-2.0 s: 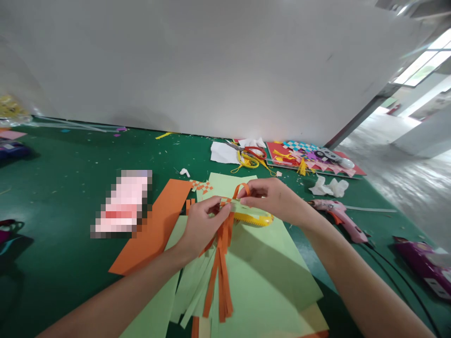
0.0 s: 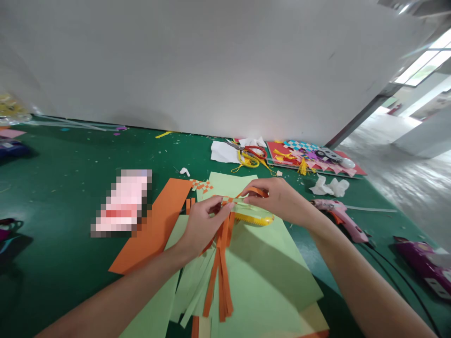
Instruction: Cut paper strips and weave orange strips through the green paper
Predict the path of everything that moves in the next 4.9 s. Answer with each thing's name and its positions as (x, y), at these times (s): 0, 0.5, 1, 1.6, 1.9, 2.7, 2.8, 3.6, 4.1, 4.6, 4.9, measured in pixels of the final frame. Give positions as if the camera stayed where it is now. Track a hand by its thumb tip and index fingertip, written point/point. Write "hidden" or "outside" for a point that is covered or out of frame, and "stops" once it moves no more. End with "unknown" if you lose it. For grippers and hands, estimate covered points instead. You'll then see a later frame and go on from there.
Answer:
left hand: (231, 204)/(213, 216) (230, 204)/(220, 217) (229, 203)/(217, 218) (229, 203)/(214, 216) (228, 203)/(214, 216) (230, 203)/(212, 216) (230, 203)/(212, 215) (231, 202)/(223, 214) (233, 204)/(226, 214) (233, 205)/(229, 212) (234, 206)/(229, 212)
right hand: (248, 197)/(242, 200) (247, 183)/(239, 191) (242, 205)/(249, 209) (243, 198)/(246, 206) (246, 192)/(247, 195) (248, 193)/(248, 197) (248, 193)/(247, 197) (247, 195)/(244, 192) (246, 196)/(243, 190) (244, 193)/(241, 186) (244, 192)/(239, 184)

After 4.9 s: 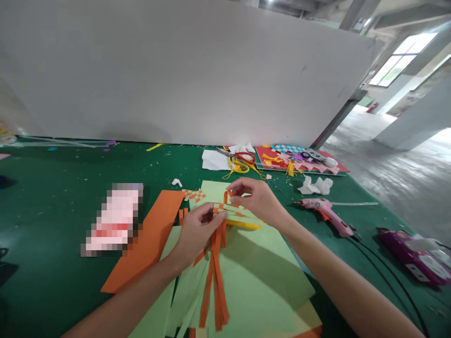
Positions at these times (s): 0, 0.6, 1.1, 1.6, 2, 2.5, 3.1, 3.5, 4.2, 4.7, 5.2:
green and orange paper weaving: (223, 208) (223, 209) (224, 209) (217, 204) (215, 203) (212, 201) (212, 203) (212, 203) (215, 204) stops
left hand: (225, 213)/(221, 220) (226, 216)/(224, 218) (226, 215)/(224, 218) (221, 209)/(217, 211) (218, 205)/(216, 203) (214, 202)/(210, 202) (219, 206)/(215, 202) (218, 208)/(214, 203) (221, 207)/(216, 211) (224, 208)/(222, 215) (225, 209)/(225, 209)
right hand: (233, 200)/(228, 192) (232, 197)/(229, 193) (230, 196)/(229, 194) (230, 199)/(228, 198) (229, 203)/(226, 203) (231, 203)/(227, 202) (224, 207)/(228, 207) (225, 211)/(225, 210) (227, 200)/(226, 200) (227, 203)/(228, 208) (225, 201)/(225, 209)

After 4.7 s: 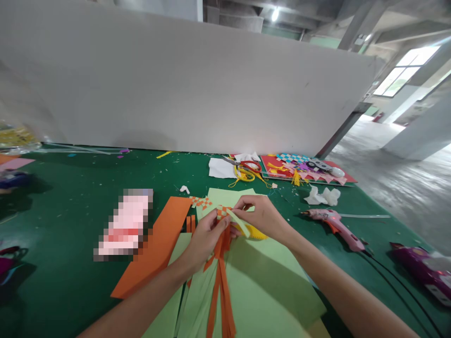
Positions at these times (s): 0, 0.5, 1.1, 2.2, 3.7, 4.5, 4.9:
right hand: (235, 211)/(236, 216) (233, 209)/(233, 217) (238, 210)/(237, 220) (234, 212)/(219, 207) (232, 211)/(225, 210) (234, 214)/(227, 214) (233, 212)/(229, 218)

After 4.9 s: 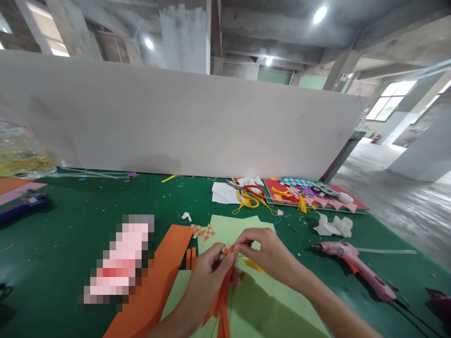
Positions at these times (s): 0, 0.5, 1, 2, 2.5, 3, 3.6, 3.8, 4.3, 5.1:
green and orange paper weaving: (228, 252) (225, 248) (226, 248) (222, 244) (224, 241) (225, 242) (228, 240) (229, 241) (229, 241) (238, 230)
left hand: (238, 251)/(233, 264) (236, 247)/(228, 259) (236, 248)/(228, 260) (230, 242)/(222, 256) (233, 245)/(226, 245) (232, 246)/(232, 252) (231, 246)/(234, 266) (232, 246)/(234, 265) (234, 248)/(238, 261) (244, 272)/(245, 246)
right hand: (239, 247)/(236, 253) (241, 256)/(229, 244) (243, 254)/(231, 245) (233, 253)/(237, 259) (236, 246)/(241, 256) (237, 247)/(239, 255) (235, 243)/(237, 251) (235, 244)/(235, 250) (240, 240)/(242, 243) (247, 236)/(255, 246)

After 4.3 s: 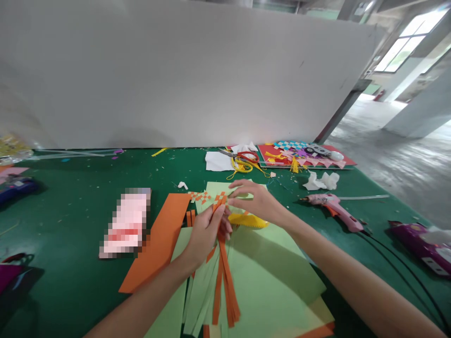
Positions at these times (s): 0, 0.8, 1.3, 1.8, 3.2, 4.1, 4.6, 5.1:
green and orange paper weaving: (221, 201) (228, 190) (247, 214) (242, 219) (242, 224) stops
left hand: (225, 205)/(230, 216) (236, 223)/(236, 203) (215, 200)/(230, 205) (237, 219)/(236, 231) (241, 217)/(242, 232) stops
right hand: (231, 198)/(233, 201) (236, 194)/(244, 201) (260, 220)/(265, 217) (250, 223)/(254, 223) (255, 220)/(240, 217) stops

